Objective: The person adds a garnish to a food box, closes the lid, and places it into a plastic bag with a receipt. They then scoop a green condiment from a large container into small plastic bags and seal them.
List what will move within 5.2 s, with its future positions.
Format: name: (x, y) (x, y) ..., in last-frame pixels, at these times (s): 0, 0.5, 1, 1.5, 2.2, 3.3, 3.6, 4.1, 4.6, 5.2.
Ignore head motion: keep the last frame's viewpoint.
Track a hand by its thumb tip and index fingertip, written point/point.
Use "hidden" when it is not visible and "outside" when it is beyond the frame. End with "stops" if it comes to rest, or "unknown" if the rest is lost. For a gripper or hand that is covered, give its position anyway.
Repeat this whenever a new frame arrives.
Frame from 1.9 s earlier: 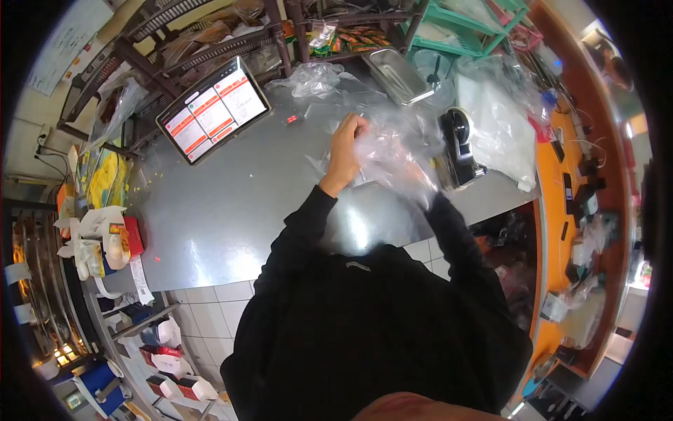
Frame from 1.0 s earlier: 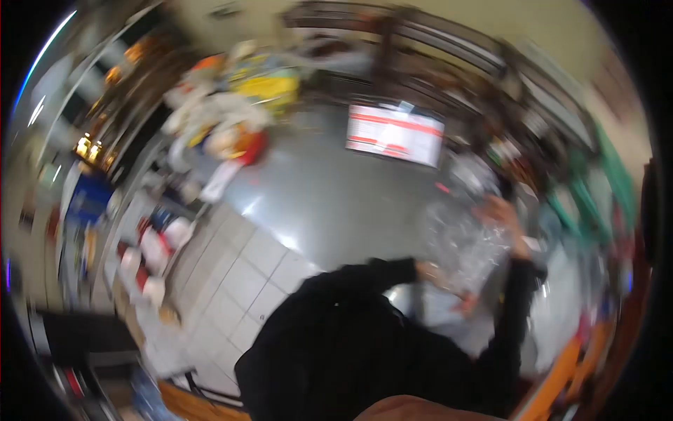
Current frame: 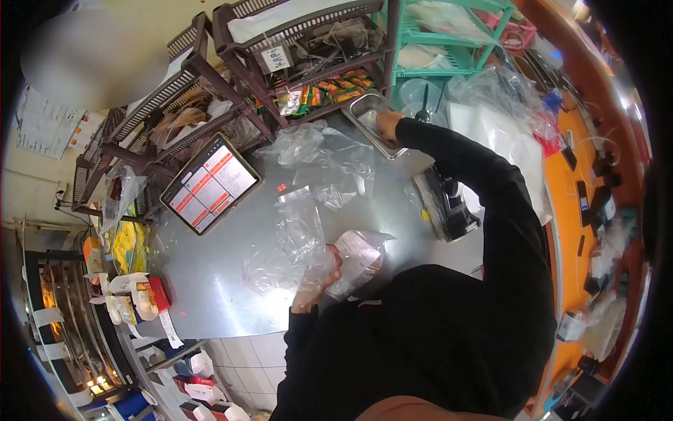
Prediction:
clear plastic bag with packed food and receipt: (331, 261) (335, 259) (324, 264) (326, 247) (326, 249) (337, 235) (328, 229) hidden hidden hidden
left hand: (340, 270)/(338, 254) (326, 278)/(324, 260) (329, 271)/(328, 253) (325, 255)/(319, 241) (317, 261)/(308, 259) (330, 268)/(316, 264) (300, 260)/(300, 239) (499, 204)/(450, 186) (383, 354)/(361, 367) (278, 257)/(260, 257)
right hand: (385, 132)/(385, 131) (380, 109)/(380, 109) (384, 162)/(389, 157) (346, 267)/(346, 263) (331, 260)/(329, 257) (335, 259)/(331, 243) (324, 254)/(336, 237) unknown

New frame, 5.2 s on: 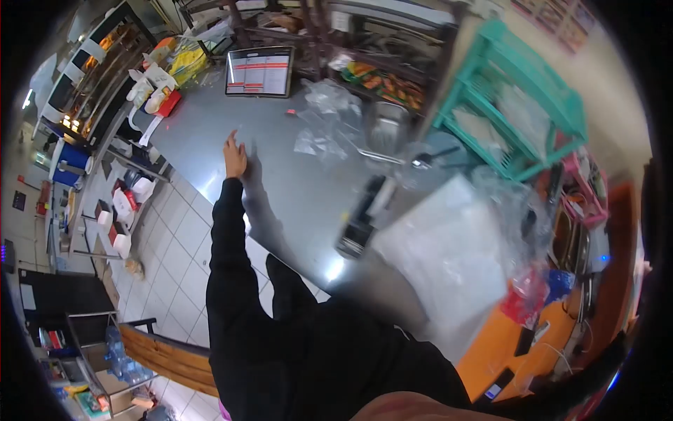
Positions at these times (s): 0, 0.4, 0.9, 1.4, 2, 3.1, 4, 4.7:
red and white box of chicken and rice: (162, 101) (162, 101) (162, 101) (171, 100) (249, 122) (271, 118) stops
long paper receipt: (149, 131) (149, 131) (149, 131) (157, 131) (170, 124) (289, 173) (293, 184) (293, 184)
left hand: (243, 143)/(234, 130) (233, 93)/(227, 79) (151, 120)/(145, 118) (158, 129)/(155, 129) (169, 132)/(166, 117) (273, 199)/(284, 157) (246, 67)/(247, 49) (266, 81)/(286, 93)
right hand: (618, 288)/(626, 280) (225, 171)/(283, 144) (192, 110)/(197, 99) (174, 105)/(178, 103) (246, 156)/(250, 151) (273, 179)/(275, 176) (315, 100)/(327, 92) (256, 117)/(265, 106)

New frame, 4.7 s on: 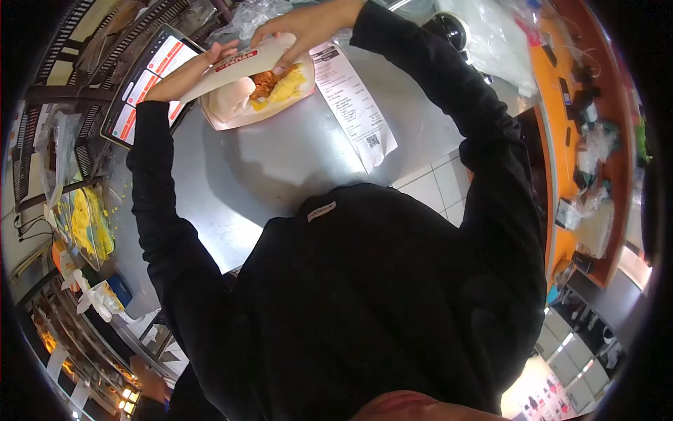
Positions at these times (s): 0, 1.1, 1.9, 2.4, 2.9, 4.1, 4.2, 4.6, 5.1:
bagged red food box with receipt: hidden hidden (568, 214) (568, 214) (572, 204) (614, 221) (631, 234) (626, 269) hidden
left hand: (217, 46)/(236, 45) (99, 109)/(119, 83) (351, 135)/(357, 113) (570, 246)/(575, 248) (572, 220)/(580, 214) (627, 215)/(622, 212) (637, 246)/(637, 235) (626, 248)/(629, 245) (616, 219)/(613, 211)
right hand: (285, 76)/(258, 65) outside (488, 197)/(492, 191) (564, 268)/(565, 267) (597, 247)/(604, 246) (610, 248)/(617, 240) (621, 249)/(627, 249) (628, 280)/(627, 275) (627, 267)/(628, 265)

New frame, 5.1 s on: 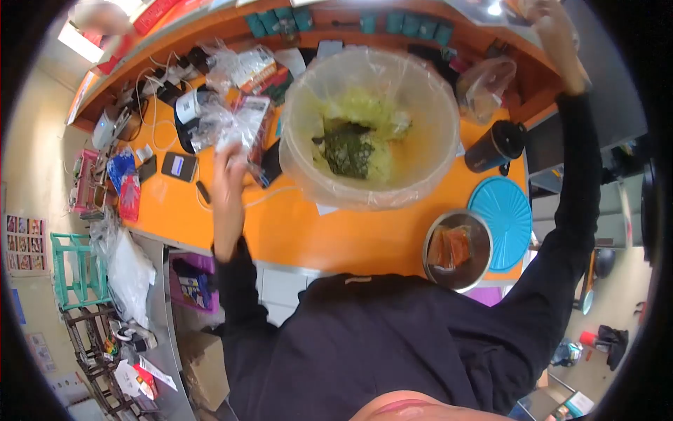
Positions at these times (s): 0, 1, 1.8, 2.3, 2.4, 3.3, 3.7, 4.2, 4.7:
large plastic-lined tub of green condiment: (369, 126) (175, 231) (173, 299) (132, 228) (133, 215) (146, 204) (143, 206) (117, 250) (117, 250)
pack of small zip bags with red and blue label: hidden hidden hidden hidden hidden hidden hidden (66, 291) (89, 335)
left hand: (239, 159)/(245, 147) (163, 327)/(138, 322) (179, 359)/(166, 360) (137, 324)/(133, 318) (131, 326)/(128, 321) (99, 335)/(100, 331) (78, 278)/(75, 277) (66, 288)/(61, 293) (90, 331)/(83, 341)
right hand: (535, 2)/outside (444, 189)/(438, 175) (206, 258)/(195, 243) (131, 203)/(135, 186) (129, 188)/(134, 171) (126, 174)/(131, 157) (126, 179)/(124, 162) (63, 244)/(58, 239) (77, 329)/(72, 329)

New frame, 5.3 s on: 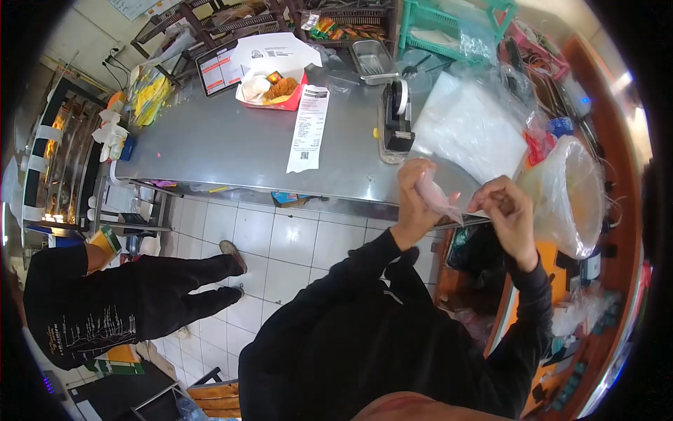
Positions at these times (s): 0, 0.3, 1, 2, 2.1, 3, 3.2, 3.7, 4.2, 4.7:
pack of small zip bags with red and blue label: (437, 197) (433, 238) (463, 324) (536, 334) (535, 334) hidden hidden hidden hidden hidden
small clear zip bag: hidden hidden hidden hidden (534, 363) (350, 308) (308, 304) (304, 267) (309, 263) (447, 230)
left hand: (456, 194)/(426, 169) (445, 235)/(440, 224) (456, 319)/(467, 308) (531, 336)/(542, 346) (533, 335)/(541, 345) (346, 303)/(351, 302) (305, 298)/(304, 299) (291, 286)/(272, 270) (331, 287)/(321, 265) (457, 231)/(454, 229)
right hand: (480, 204)/(480, 197) (454, 261)/(459, 250) (481, 318)/(482, 314) (537, 353)/(534, 356) (537, 357)/(532, 361) (353, 311)/(354, 302) (310, 306)/(313, 304) (304, 267)/(309, 266) (328, 285)/(313, 264) (616, 269)/(621, 267)

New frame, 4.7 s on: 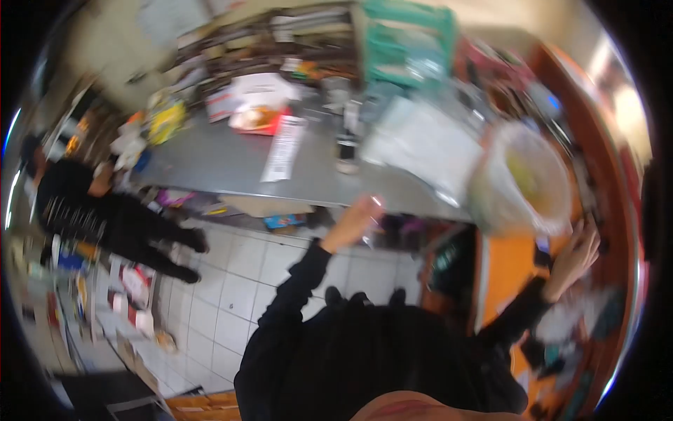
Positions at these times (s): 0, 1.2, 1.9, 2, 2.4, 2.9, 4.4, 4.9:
small clear zip bag: (373, 208) (522, 205) (527, 200) (529, 202) (521, 208) (513, 215) (510, 205) (513, 209)
black plastic spoon: hidden (492, 212) (510, 215) (504, 213) (509, 217) (515, 221) (527, 213) (521, 212)
left hand: (380, 207)/(382, 210) (526, 194)/(524, 198) (526, 183)/(532, 189) (527, 184)/(531, 195) (521, 197)/(525, 193) (521, 232)/(516, 201) (517, 212)/(511, 193) (523, 210)/(517, 192)
right hand: (579, 219)/(589, 220) (499, 202)/(505, 207) (511, 221)/(510, 221) (506, 216)/(505, 215) (510, 228)/(506, 227) (517, 230)/(512, 228) (528, 224)/(530, 212) (521, 211)/(522, 207)

